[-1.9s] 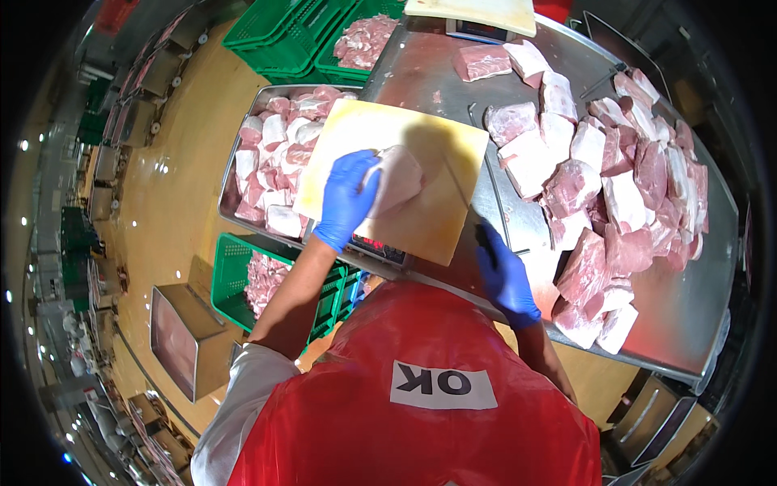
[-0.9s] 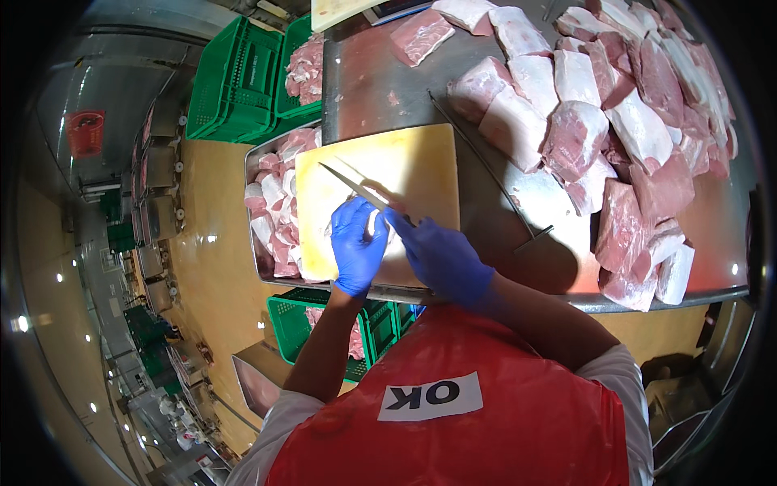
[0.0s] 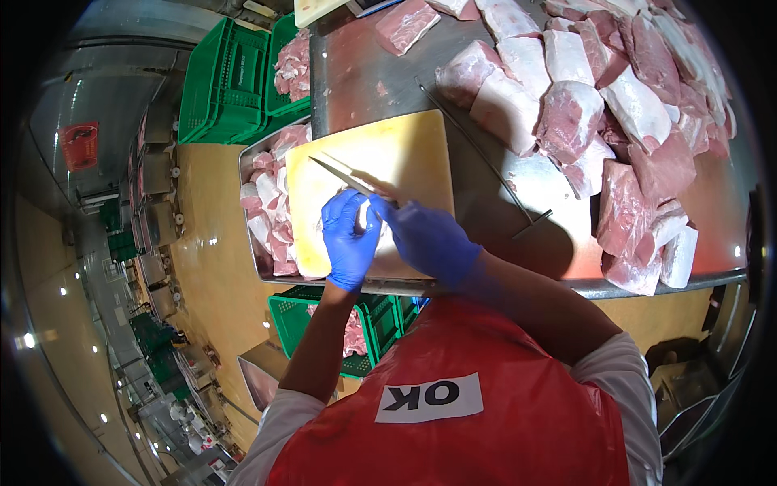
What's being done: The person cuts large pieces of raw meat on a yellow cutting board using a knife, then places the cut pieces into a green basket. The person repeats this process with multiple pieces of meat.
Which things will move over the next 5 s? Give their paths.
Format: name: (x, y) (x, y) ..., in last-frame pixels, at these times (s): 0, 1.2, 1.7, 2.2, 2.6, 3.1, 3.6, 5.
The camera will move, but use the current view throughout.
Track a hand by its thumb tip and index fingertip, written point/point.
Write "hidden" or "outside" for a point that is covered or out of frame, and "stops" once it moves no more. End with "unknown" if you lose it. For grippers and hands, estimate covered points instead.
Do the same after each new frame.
black-handled knife: (357, 186) (381, 199) (420, 225) (523, 211) (511, 195) (447, 170) (463, 189) (451, 187)
pale fat-covered pork piece: (359, 220) (362, 218) (363, 216) (361, 218) (361, 218) (361, 218) (361, 218) (227, 221)
thin pink meat slice: hidden (383, 190) (383, 190) (380, 164) (266, 242) (319, 354) hidden hidden
left hand: (373, 212)/(363, 199) (373, 212)/(365, 199) (369, 210)/(363, 198) (383, 167)/(374, 164) (272, 240)/(273, 243) (313, 351)/(316, 359) (295, 304)/(291, 306) (236, 227)/(210, 211)
right hand: (407, 237)/(387, 201) (423, 245)/(407, 214) (468, 285)/(455, 247) (551, 259)/(542, 219) (549, 246)/(537, 211) (499, 210)/(479, 177) (505, 235)/(489, 198) (495, 236)/(481, 200)

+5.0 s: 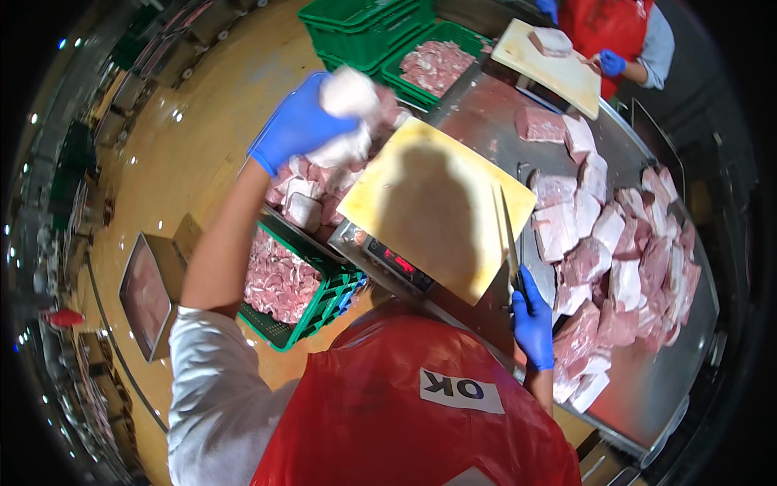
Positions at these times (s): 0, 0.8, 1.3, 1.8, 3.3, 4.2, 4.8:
black-handled knife: (511, 247) (498, 259) (494, 243) (481, 203) (479, 241) (562, 278) (536, 236)
pale fat-covered pork piece: (350, 112) (443, 214) (446, 221) (449, 218) (445, 220) (453, 209) (444, 207)
left hand: (356, 125)/(335, 88) (455, 226)/(438, 176) (458, 216)/(464, 202) (456, 217)/(463, 203) (446, 210)/(457, 199) (471, 238)/(463, 183) (445, 218)/(453, 189)
right hand: (516, 296)/(522, 269) (502, 308)/(511, 280) (502, 293)/(504, 262) (496, 260)/(494, 229) (478, 291)/(484, 261) (555, 324)/(565, 299) (548, 274)/(541, 260)

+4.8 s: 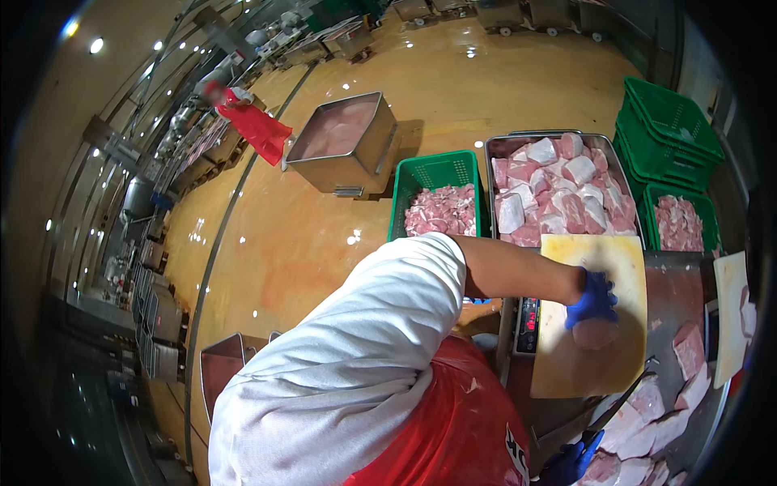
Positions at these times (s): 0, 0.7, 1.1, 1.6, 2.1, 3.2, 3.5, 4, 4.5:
black-handled knife: (611, 411) (595, 388) (607, 363) (609, 332) (587, 393) (562, 428) (550, 435) (541, 438) (549, 447)
pale fat-covered pork piece: (594, 321) (597, 323) (593, 322) (591, 324) (589, 322) (595, 313) (595, 313) (599, 320) (608, 220)
thin fatty meat strip: hidden hidden (605, 294) (605, 294) (605, 294) (664, 247) hidden hidden hidden
left hand: (586, 327)/(611, 317) (597, 335)/(613, 328) (588, 333)/(602, 330) (587, 332)/(600, 329) (583, 330)/(599, 326) (622, 242)/(631, 194) (616, 255)/(630, 215) (584, 340)/(615, 330) (616, 227)/(622, 197)
right hand: (584, 443)/(592, 430) (573, 419)/(597, 403) (589, 403)/(604, 382) (590, 375)/(597, 360) (562, 436)/(580, 419) (526, 451)/(538, 445) (514, 455)/(524, 448) (508, 454)/(518, 449) (520, 460)/(527, 455)

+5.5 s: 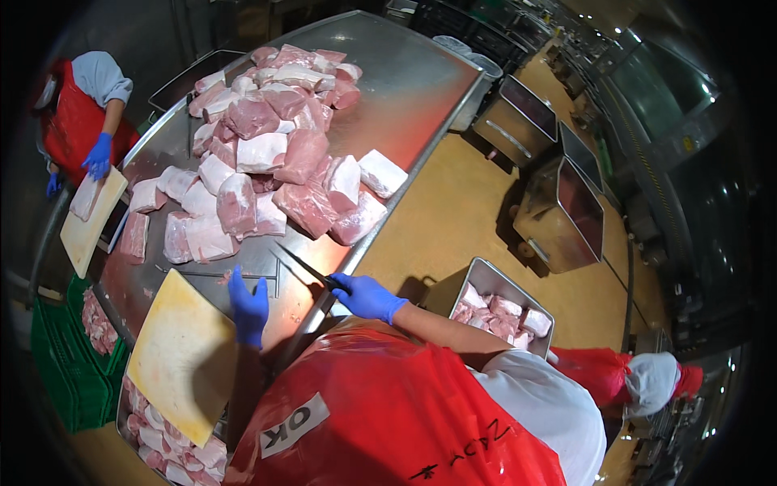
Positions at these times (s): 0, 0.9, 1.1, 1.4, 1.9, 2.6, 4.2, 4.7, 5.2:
black-handled knife: (311, 270) (359, 199) (330, 212) (298, 226) (232, 271) (236, 310) (285, 245) (208, 411) outside
small meat scrap: (225, 278) (230, 285) (232, 295) hidden hidden hidden hidden hidden hidden
left hand: (255, 282)/(237, 269) (234, 281)/(233, 288) (233, 284)/(236, 288) (259, 280)/(259, 283) (257, 482)/(256, 485) (232, 470)/(228, 471) (223, 458)/(226, 463) (262, 485)/outside outside
right hand: (337, 291)/(333, 280) (392, 220)/(382, 211) (371, 229)/(358, 220) (337, 229)/(320, 225) (272, 260)/(258, 260) (277, 311)/(258, 296) (308, 262)/(300, 250) (232, 394)/(210, 392) (245, 465)/(230, 474)

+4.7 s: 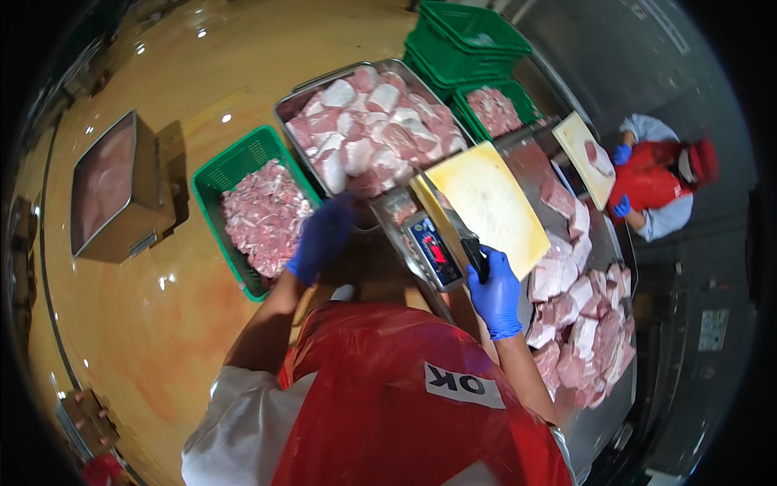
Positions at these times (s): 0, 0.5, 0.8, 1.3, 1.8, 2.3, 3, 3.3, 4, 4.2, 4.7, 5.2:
black-handled knife: (461, 230) (360, 198) (363, 194) (402, 205) (389, 228) (427, 228) (522, 314) (525, 357) (515, 432) (522, 423) (541, 388) (540, 347)
large pink pork loin chunk: (546, 364) (546, 364) (546, 364) (546, 364) (546, 364) (546, 364) (546, 364) (546, 364) (536, 366) (533, 365) (555, 331) (498, 205)
left hand: (347, 219)/(347, 197) (345, 220)/(328, 170) (270, 233)/(263, 230) (379, 230)/(398, 187) (355, 225)/(360, 179) (260, 215)/(253, 219) (341, 162)/(336, 152) (529, 245)/(533, 237) (536, 352)/(531, 353) (533, 354)/(531, 354) (551, 327)/(559, 307) (488, 215)/(502, 200)
right hand: (471, 268)/(482, 249) (404, 235)/(404, 211) (409, 234)/(411, 218) (433, 241)/(426, 235) (419, 249)/(409, 246) (457, 258)/(447, 254) (509, 344)/(505, 338) (506, 386)/(505, 380) (493, 446)/(494, 440) (500, 439)/(501, 432) (524, 411)/(523, 403) (525, 376)/(525, 368)

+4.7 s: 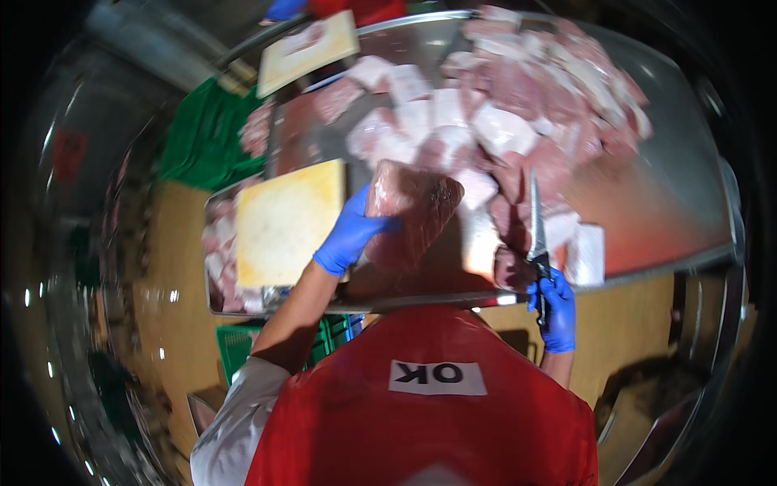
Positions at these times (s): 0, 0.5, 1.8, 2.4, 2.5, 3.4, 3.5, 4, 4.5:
black-handled knife: (537, 234) (459, 219) (391, 246) (406, 261) (407, 261) (300, 197) (300, 198) (304, 199) (289, 196)
large pink pork loin chunk: (409, 213) (269, 217) (304, 217) (307, 215) (307, 214) (300, 223) (303, 223) (308, 214) (303, 214)
left hand: (399, 219)/(397, 184) (275, 231)/(262, 216) (258, 327)/(252, 327) (293, 252)/(267, 216) (288, 249)/(270, 213) (286, 211)/(282, 199) stops
right hand: (544, 280)/(539, 271) (481, 263)/(475, 253) (411, 275)/(412, 275) (415, 306)/(419, 297) (416, 307)/(420, 296) (337, 205)/(307, 190) (337, 204)/(308, 191) (333, 203)/(305, 194) (326, 208)/(304, 195)

